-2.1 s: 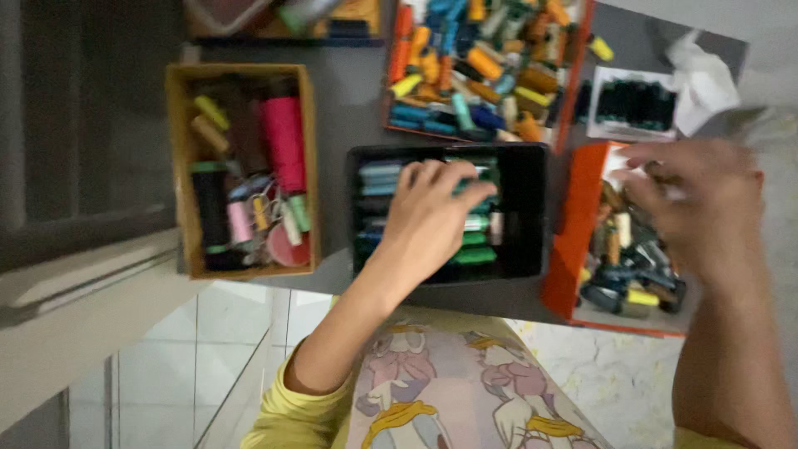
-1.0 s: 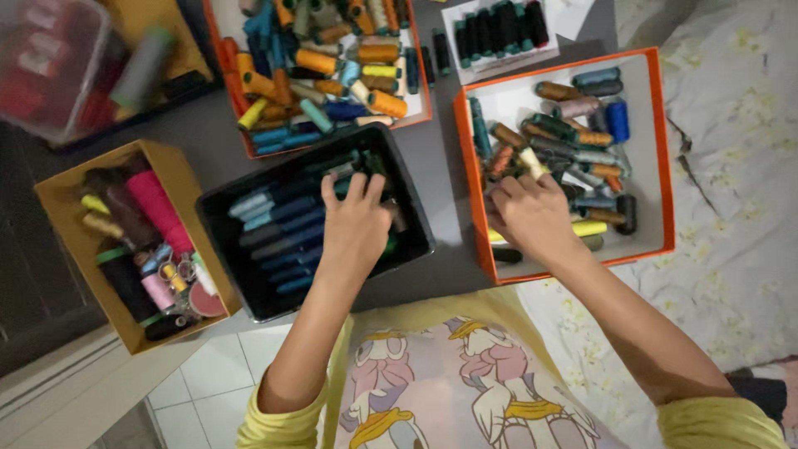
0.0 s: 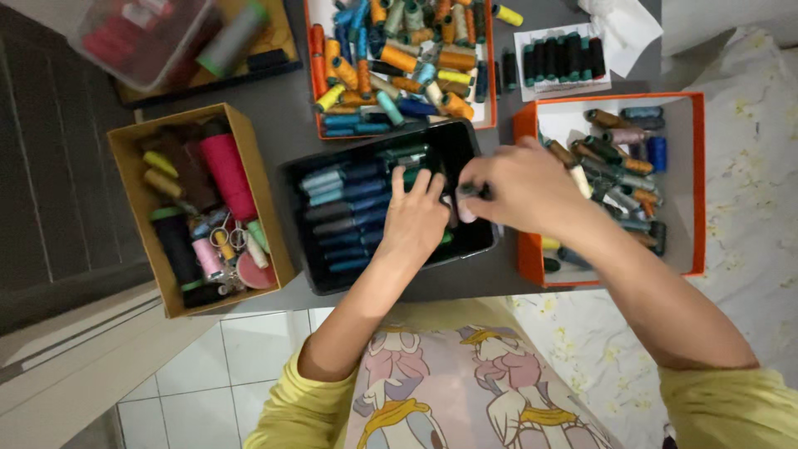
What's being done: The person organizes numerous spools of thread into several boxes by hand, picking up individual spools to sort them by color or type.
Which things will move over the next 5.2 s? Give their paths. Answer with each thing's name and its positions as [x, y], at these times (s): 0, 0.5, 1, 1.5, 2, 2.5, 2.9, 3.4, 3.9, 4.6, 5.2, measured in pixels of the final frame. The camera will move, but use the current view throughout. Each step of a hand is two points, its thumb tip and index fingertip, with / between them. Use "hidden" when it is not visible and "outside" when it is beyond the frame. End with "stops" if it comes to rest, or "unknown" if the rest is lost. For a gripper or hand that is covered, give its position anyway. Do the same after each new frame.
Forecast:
dark olive thread spool: [471, 191] [443, 166] [443, 166] [443, 166] [443, 166] [443, 166] [443, 166] hidden hidden hidden hidden
dark green thread spool: [551, 264] [551, 264] [551, 264] [551, 264] [551, 264] [548, 259] [662, 207] [427, 194] [433, 176] stops
dark brown thread spool: [657, 237] [657, 237] [657, 237] [657, 237] [657, 237] [657, 237] [657, 237] [657, 237] [657, 237] [679, 250] hidden
left hand: [439, 213]/[437, 214] [437, 221]/[447, 219] [448, 228]/[452, 231] [434, 230]/[454, 229] [425, 207]/[450, 205] [338, 184]/[381, 154] [279, 196]/[315, 162] [290, 204]/[321, 175] [342, 202]/[386, 177] [498, 203]/[557, 185] [349, 193]/[388, 157]
right hand: [466, 210]/[468, 184] [520, 150]/[501, 128] [579, 244]/[572, 225] [700, 215]/[689, 201] [652, 250]/[642, 242] [553, 268]/[544, 252] [670, 216]/[660, 203] [448, 208]/[443, 188] [486, 176]/[488, 155] [665, 254]/[677, 266] [687, 234]/[703, 180]

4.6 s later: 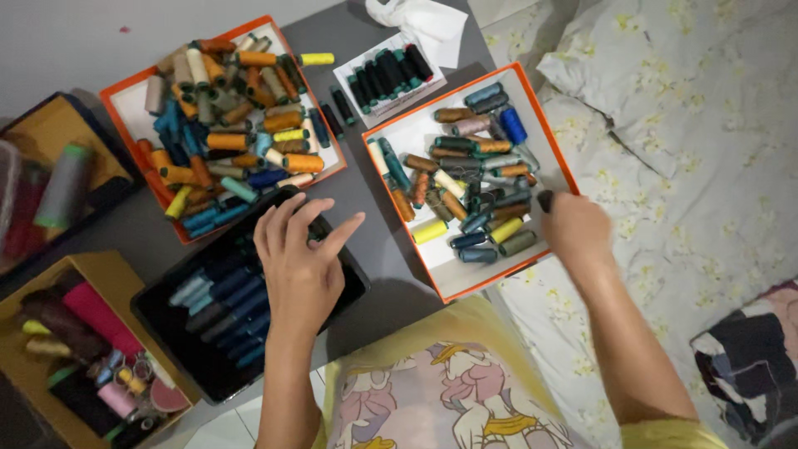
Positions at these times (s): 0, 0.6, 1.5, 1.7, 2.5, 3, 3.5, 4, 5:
slim blackish-green thread spool: [454, 145] [454, 145] [454, 145] [456, 137] [523, 109] [477, 113] [457, 151] [414, 163] [321, 191]
left hand: [319, 252]/[357, 217] [174, 303]/[186, 260] [255, 287]/[272, 253] [297, 269]/[318, 234] [374, 208]/[369, 156] [447, 200]/[463, 215] [389, 196]/[404, 224] [379, 208]/[394, 238] [179, 247]/[211, 271]
right hand: [543, 209]/[558, 214] [442, 236]/[429, 185] [437, 157]/[433, 143] [447, 148]/[441, 128] [533, 106]/[514, 79] [487, 131]/[479, 102] [458, 177]/[449, 150] [452, 164]/[455, 143] [303, 236]/[280, 220]

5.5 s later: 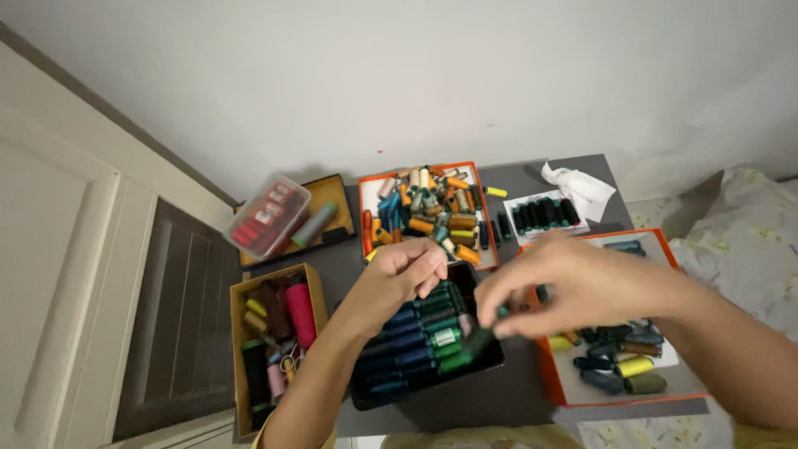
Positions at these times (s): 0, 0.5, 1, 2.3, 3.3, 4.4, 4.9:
slim blackish-green thread spool: [485, 334] [475, 255] [467, 185] [484, 272] [445, 245] [451, 280] [435, 286]
left hand: [438, 256]/[438, 281] [434, 256]/[437, 281] [429, 259]/[431, 282] [425, 270]/[430, 294] [411, 269]/[416, 289] [326, 289]/[310, 261] [355, 307]/[345, 279]
right hand: [505, 311]/[486, 298] [496, 259]/[475, 250] [484, 220]/[472, 206] [477, 277]/[464, 271] [451, 255]/[440, 240] [436, 285]/[435, 271] [435, 289]/[423, 276]

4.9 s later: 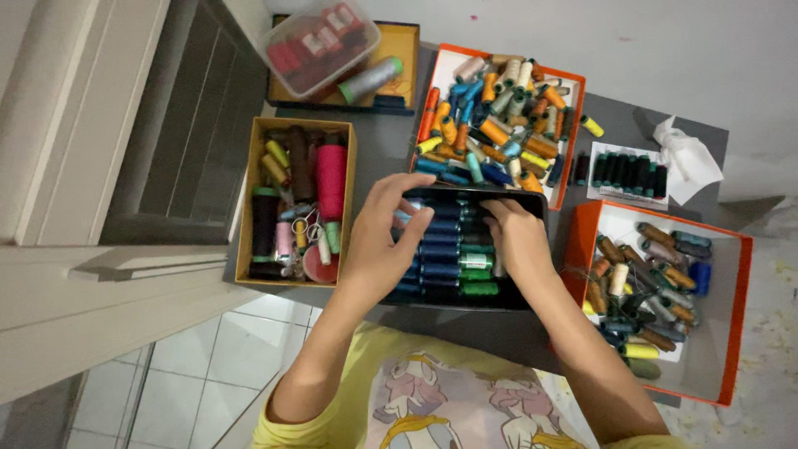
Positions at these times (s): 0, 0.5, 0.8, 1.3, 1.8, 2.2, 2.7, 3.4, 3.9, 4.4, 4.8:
dark teal thread spool: [602, 336] [602, 336] [602, 336] [616, 339] [713, 346] [711, 274] [476, 274] hidden hidden hidden hidden
light grey thread spool: hidden hidden hidden hidden hidden hidden hidden hidden hidden [690, 311] [752, 343]
left hand: [428, 214]/[429, 178] [474, 226]/[477, 197] [542, 235]/[550, 209] [595, 252]/[602, 229] [505, 224]/[498, 202] [432, 228]/[426, 204] [350, 208]/[347, 186] [406, 228]/[412, 206] [594, 267]/[605, 248] [629, 277]/[639, 256] [597, 256]/[605, 236]
right hand: [490, 220]/[483, 200] [734, 283]/[741, 278] [735, 329]/[740, 309] [635, 348]/[636, 341] [739, 372]/[732, 346] [737, 297]/[702, 281] [485, 286]/[480, 265] [656, 270]/[656, 260] [768, 356]/[771, 346] [662, 322]/[671, 309] [734, 361]/[726, 330]

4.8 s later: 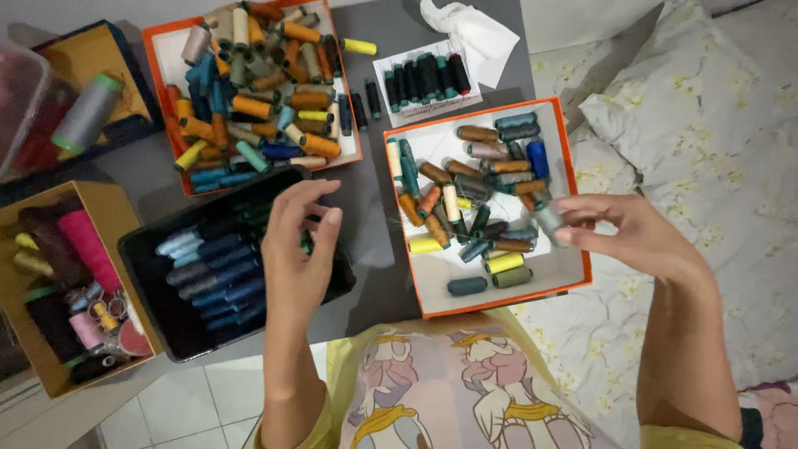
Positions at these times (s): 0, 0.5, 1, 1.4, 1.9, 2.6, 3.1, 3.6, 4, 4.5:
light grey thread spool: [550, 223] [538, 213] [502, 194] [284, 249] [280, 245] [278, 238] stops
left hand: [335, 211]/[332, 185] [365, 248]/[348, 186] [390, 331]/[404, 285] [291, 379]/[310, 344] [197, 347]/[214, 313] [208, 333]/[225, 303] [214, 307]/[220, 279] [243, 287]/[242, 265] [244, 298]/[234, 278] [243, 303]/[228, 282]
right hand: [565, 238]/[557, 206] [558, 224]/[540, 180] [511, 211]/[513, 189] [295, 259]/[284, 235] [287, 248]/[284, 233] [298, 264]/[306, 248] [295, 272]/[294, 246] [295, 264]/[285, 245] stops

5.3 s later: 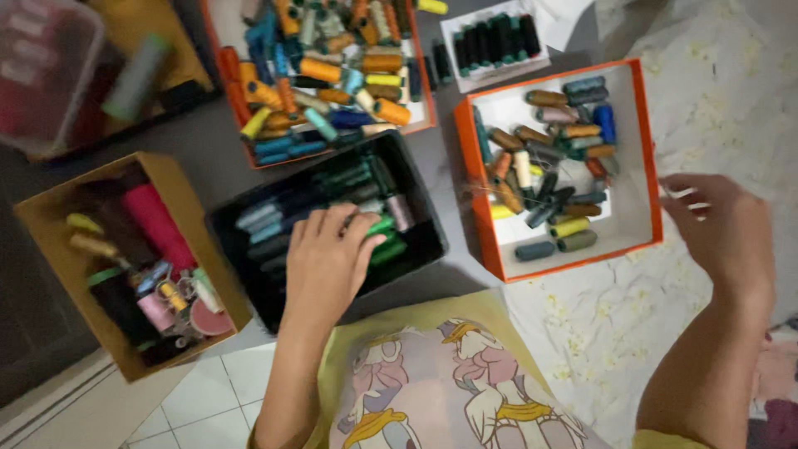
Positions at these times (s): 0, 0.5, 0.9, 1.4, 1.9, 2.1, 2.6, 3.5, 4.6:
blue-grey thread spool: [534, 251] [539, 256] [553, 235] [536, 215] [732, 101] outside [734, 268] [645, 196] [410, 242]
left hand: [380, 240]/[373, 219] [485, 238]/[484, 219] [461, 223]/[460, 206] [533, 260]/[535, 212] [555, 251]/[559, 252] [616, 243]/[623, 243] [795, 187]/[782, 199] [663, 124]/[649, 142] [373, 210]/[387, 220]
right hand: [661, 201]/[663, 184] [549, 265]/[546, 253] [562, 255]/[549, 230] [564, 230]/[546, 193] [736, 125]/[753, 80] outside [777, 246]/[757, 209] [677, 182]/[658, 150] [447, 228]/[425, 192]

